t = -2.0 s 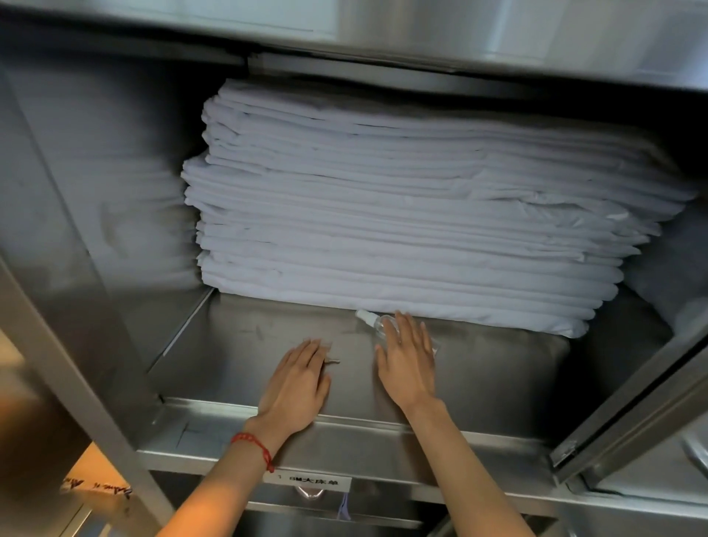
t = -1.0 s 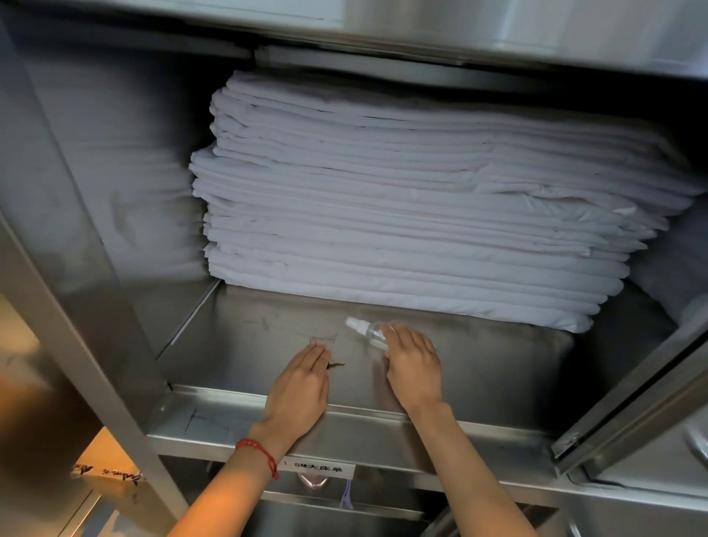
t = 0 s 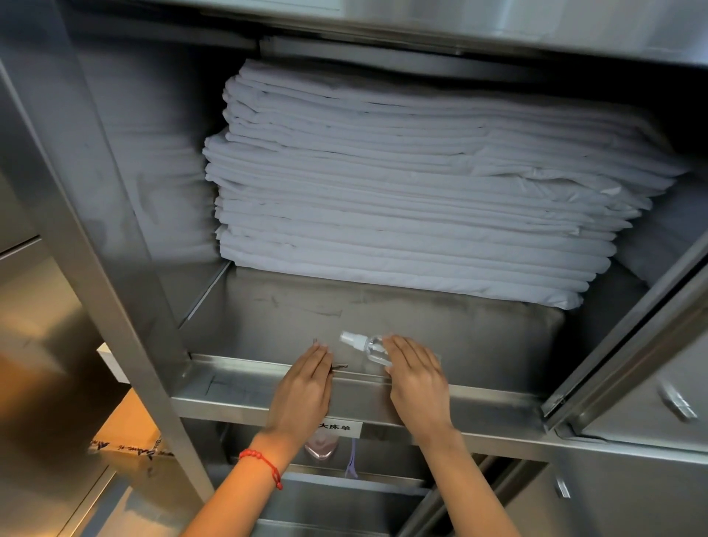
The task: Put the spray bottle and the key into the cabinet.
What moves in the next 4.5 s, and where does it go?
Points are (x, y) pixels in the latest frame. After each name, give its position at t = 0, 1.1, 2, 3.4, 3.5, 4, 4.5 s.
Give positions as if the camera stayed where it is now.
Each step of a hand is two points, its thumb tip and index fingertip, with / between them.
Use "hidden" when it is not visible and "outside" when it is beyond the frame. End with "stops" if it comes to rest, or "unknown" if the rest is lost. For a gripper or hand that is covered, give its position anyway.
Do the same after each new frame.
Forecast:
clear spray bottle with white nozzle: (385, 351) (375, 354) (357, 350) (36, 519) outside outside outside
key with black head: (332, 369) (321, 363) (285, 373) outside outside outside hidden
left hand: (324, 386)/(326, 358) (303, 388)/(314, 360) (293, 408)/(291, 374) outside outside outside unknown
right hand: (398, 382)/(385, 345) (394, 379)/(375, 346) (368, 361)/(356, 340) (79, 524)/(32, 502) outside outside outside

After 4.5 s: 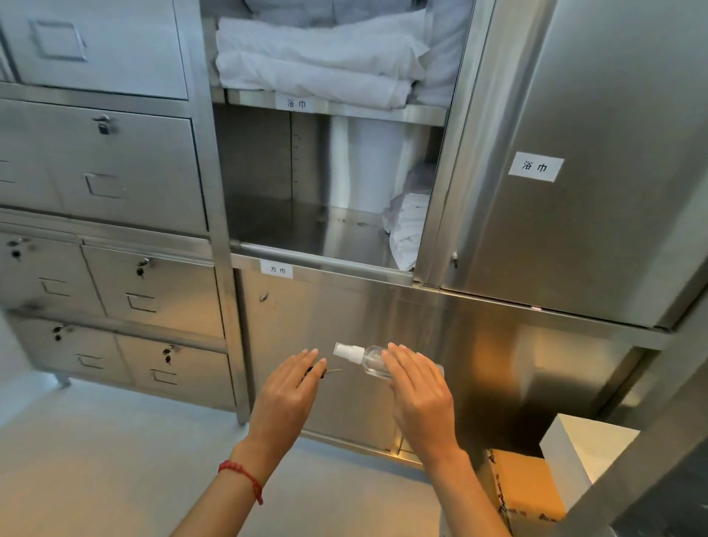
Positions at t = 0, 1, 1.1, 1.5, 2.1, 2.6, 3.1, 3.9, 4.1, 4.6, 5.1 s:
clear spray bottle with white nozzle: (386, 363) (354, 296) (349, 288) (333, 269) (340, 237) (344, 229) (339, 223) (342, 228) stops
key with black head: (324, 373) (302, 290) (296, 282) (290, 262) (308, 237) (315, 225) (313, 216) (319, 224) stops
left hand: (314, 386)/(319, 363) (299, 301)/(301, 289) (294, 295)/(298, 282) (285, 279)/(290, 263) (297, 260)/(305, 240) (307, 237)/(313, 227) (309, 227)/(314, 222) (312, 242)/(318, 229) (312, 244)/(317, 232) (315, 248)/(320, 234) (319, 244)/(320, 233)
right hand: (395, 387)/(385, 355) (360, 320)/(355, 291) (356, 311)/(349, 283) (343, 284)/(335, 263) (349, 248)/(343, 233) (352, 243)/(345, 226) (346, 238)/(343, 222) (350, 246)/(344, 228) stops

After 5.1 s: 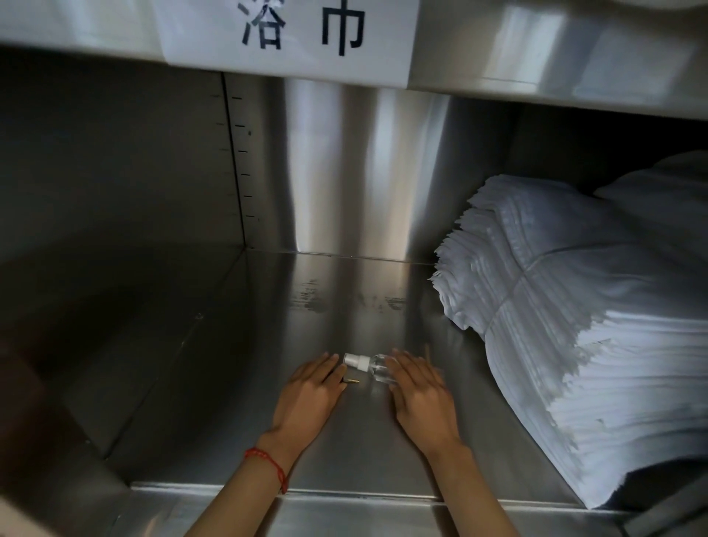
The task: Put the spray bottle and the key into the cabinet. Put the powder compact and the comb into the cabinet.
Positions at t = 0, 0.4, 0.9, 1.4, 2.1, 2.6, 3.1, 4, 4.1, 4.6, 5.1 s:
clear spray bottle with white nozzle: (388, 369) (389, 368) (396, 355) (396, 355) (396, 355) (396, 355) (396, 355) (396, 355) (396, 355) (396, 355) hidden
left hand: (339, 399)/(339, 373) (340, 401)/(342, 375) (341, 408)/(343, 381) (340, 413)/(344, 385) (341, 394)/(342, 364) (356, 405)/(358, 377) (418, 438)/(411, 413) outside outside outside outside
right hand: (403, 400)/(390, 364) (400, 399)/(390, 364) (392, 401)/(391, 369) (395, 402)/(398, 373) (401, 385)/(401, 358) (407, 400)/(410, 373) (459, 447)/(465, 418) outside outside outside unknown

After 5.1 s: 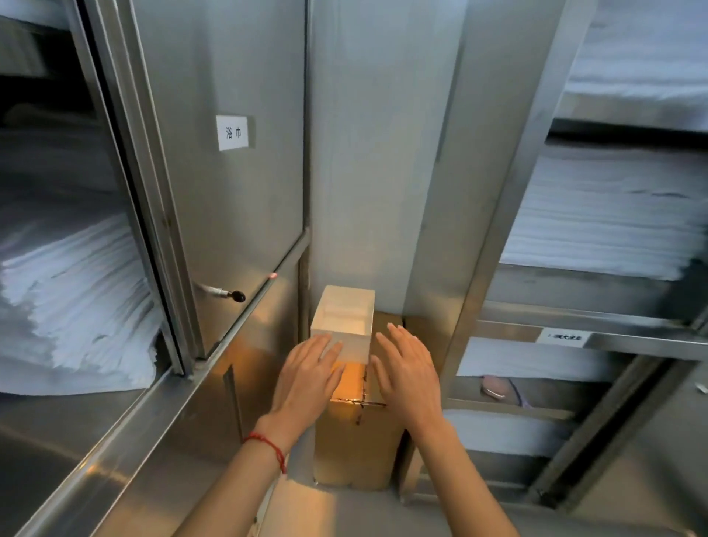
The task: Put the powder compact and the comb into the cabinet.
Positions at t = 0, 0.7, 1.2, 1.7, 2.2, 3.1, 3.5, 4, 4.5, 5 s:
left hand: (336, 376)/(335, 348) (505, 403)/(508, 372) (586, 423)/(594, 391) (614, 440)/(630, 413) outside outside outside (661, 381)/(664, 358) (630, 384)/(627, 362) (588, 388)/(585, 368)
right hand: (375, 362)/(381, 338) (551, 401)/(562, 376) (637, 434)/(657, 408) (665, 474)/(697, 455) outside outside outside (696, 382)/(704, 364) (655, 379)/(657, 360) (609, 388)/(609, 371)

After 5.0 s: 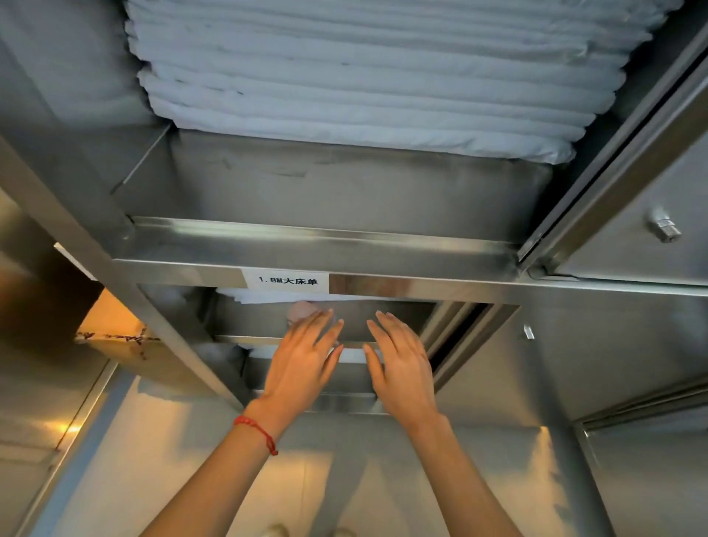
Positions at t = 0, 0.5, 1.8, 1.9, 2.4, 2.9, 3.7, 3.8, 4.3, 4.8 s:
pink powder compact: (303, 317) (303, 317) (303, 317) (303, 317) (304, 317) (305, 325) (298, 337) (296, 338) (280, 338) (268, 351)
purple comb: (334, 324) (334, 324) (334, 324) (334, 324) (334, 321) (335, 324) (331, 332) (330, 333) (318, 333) (314, 346)
left hand: (333, 352)/(334, 324) (311, 336)/(309, 320) (307, 346)/(304, 317) (306, 347)/(304, 318) (306, 347)/(303, 318) (303, 346)/(305, 324) (294, 341)/(299, 333) (293, 345)/(297, 334) (274, 343)/(282, 331) (260, 359)/(270, 347)
right hand: (368, 351)/(374, 326) (345, 344)/(347, 323) (330, 354)/(333, 332) (330, 350)/(332, 330) (332, 351)/(331, 330) (336, 352)/(332, 332) (331, 346)/(331, 336) (330, 348)/(330, 337) (319, 348)/(317, 336) (317, 361)/(314, 349)

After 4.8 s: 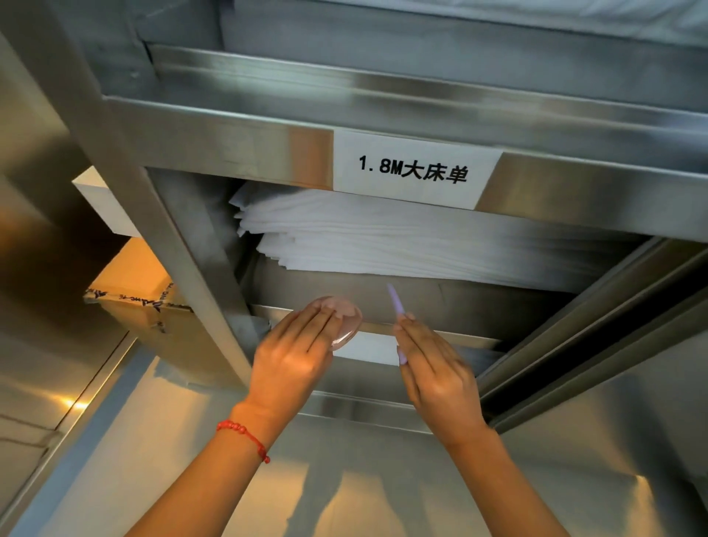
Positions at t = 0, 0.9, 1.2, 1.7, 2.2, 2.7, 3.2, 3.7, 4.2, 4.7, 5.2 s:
pink powder compact: (332, 322) (246, 358) (147, 357) outside hidden hidden hidden hidden hidden hidden hidden
purple comb: (400, 321) (349, 343) (275, 330) outside hidden hidden hidden hidden hidden hidden hidden
left hand: (320, 331)/(335, 317) (242, 386)/(244, 345) (157, 420)/(139, 350) outside unknown
right hand: (404, 344)/(399, 325) (364, 376)/(347, 349) (293, 369)/(273, 336) outside unknown

